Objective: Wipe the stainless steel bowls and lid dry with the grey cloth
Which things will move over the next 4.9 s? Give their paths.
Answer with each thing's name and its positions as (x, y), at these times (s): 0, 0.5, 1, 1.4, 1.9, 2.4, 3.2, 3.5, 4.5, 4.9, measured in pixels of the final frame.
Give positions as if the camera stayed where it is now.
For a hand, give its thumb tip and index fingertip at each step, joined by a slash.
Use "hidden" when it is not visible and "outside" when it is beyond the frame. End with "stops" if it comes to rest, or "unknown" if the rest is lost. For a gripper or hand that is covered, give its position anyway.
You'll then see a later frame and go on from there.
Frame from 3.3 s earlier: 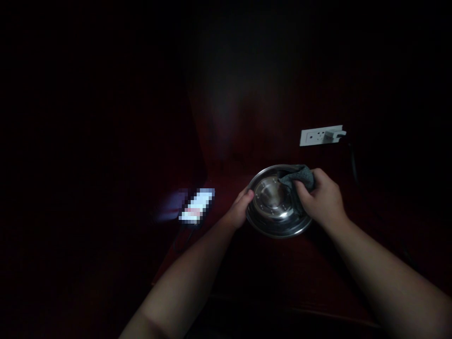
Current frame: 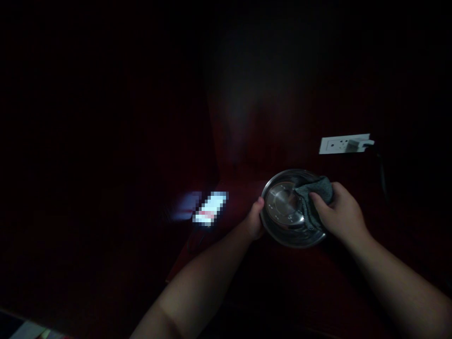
stainless steel bowl: (295, 208) (295, 212) (293, 218) (293, 218) (292, 207) (293, 207) (293, 215) (292, 216) (294, 218) (295, 204)
grey cloth: (314, 194) (315, 191) (311, 193) (311, 193) (313, 194) (314, 194) (313, 192) (311, 191) (312, 191) (322, 188)
left hand: (261, 196)/(289, 202) (261, 196)/(289, 204) (260, 196)/(283, 209) (257, 193)/(282, 206) (260, 198)/(281, 201) (260, 198)/(280, 204) (259, 198)/(281, 209) (259, 198)/(280, 208) (260, 194)/(284, 204) (272, 205)/(283, 202)
right hand: (310, 195)/(317, 194) (310, 194)/(317, 194) (307, 197)/(313, 197) (308, 196)/(313, 197) (311, 192)/(316, 193) (309, 192)/(316, 193) (307, 194)/(313, 195) (307, 194)/(313, 196) (308, 193)/(313, 195) (318, 188)/(325, 192)

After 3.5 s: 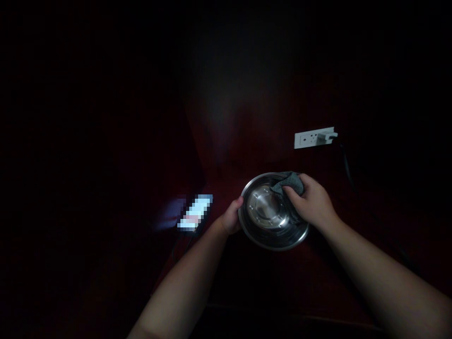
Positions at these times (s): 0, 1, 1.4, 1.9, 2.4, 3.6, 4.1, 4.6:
stainless steel bowl: (274, 211) (275, 212) (275, 199) (275, 199) (275, 201) (277, 202) (277, 204) (277, 206)
grey cloth: (289, 185) (290, 185) (298, 181) (296, 182) stops
left hand: (241, 197)/(262, 205) (243, 192)/(265, 200) (254, 202)/(265, 198) (254, 200)/(264, 195) (252, 199)/(261, 194) (250, 195)/(261, 194) (249, 194)/(262, 196) (249, 196)/(262, 198)
right hand: (286, 188)/(290, 189) (285, 187)/(291, 189) (294, 182)/(301, 185) (292, 183)/(298, 184) stops

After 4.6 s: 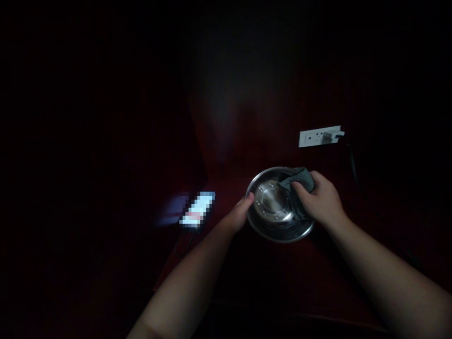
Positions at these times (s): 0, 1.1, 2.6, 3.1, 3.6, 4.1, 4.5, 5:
left hand: (252, 193)/(265, 196) (262, 206)/(266, 185) (252, 197)/(262, 192) (255, 198)/(265, 197) (256, 198)/(266, 195) (257, 199)/(266, 195) (256, 198)/(266, 195) (260, 200)/(267, 191)

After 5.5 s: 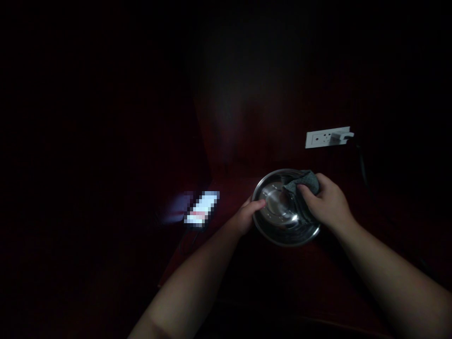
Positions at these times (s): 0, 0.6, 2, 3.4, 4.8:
stainless steel bowl: (287, 207) (287, 211) (290, 210) (286, 199) (278, 199)
left hand: (266, 201)/(273, 192) (265, 200)/(274, 195) (268, 203)/(275, 192) (253, 198)/(265, 192) (254, 198)/(266, 201)

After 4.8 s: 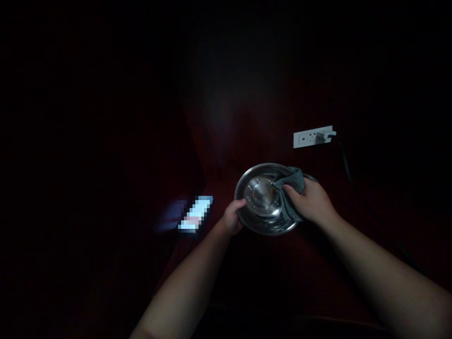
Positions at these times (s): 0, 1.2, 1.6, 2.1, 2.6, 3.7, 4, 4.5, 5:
stainless steel bowl: (269, 199) (276, 207) (276, 206) (276, 208) (276, 207) (276, 211) (274, 205) stops
left hand: (246, 200)/(257, 202) (252, 201)/(260, 195) (247, 198)/(250, 178) (251, 195)/(255, 181) (252, 197)/(258, 187) unknown
right hand: (286, 186)/(285, 187) (287, 186)/(286, 183) (285, 187)/(284, 182) (285, 188)/(285, 184) (285, 188)/(285, 182) (285, 189)/(284, 184) (288, 186)/(287, 181) (289, 185)/(289, 179) (289, 185)/(290, 178)

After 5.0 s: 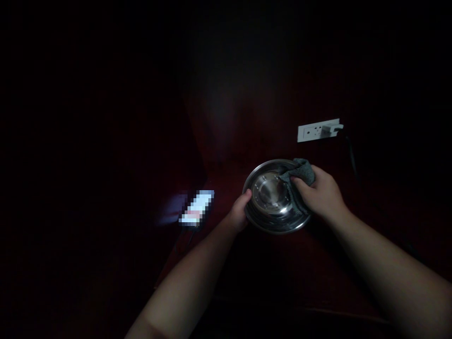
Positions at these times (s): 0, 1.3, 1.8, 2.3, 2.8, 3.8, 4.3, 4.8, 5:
left hand: (252, 189)/(267, 194) (254, 190)/(266, 191) (255, 190)/(265, 189) (255, 189)/(267, 191) (254, 189)/(267, 192) (254, 188)/(263, 185) (255, 190)/(266, 190) stops

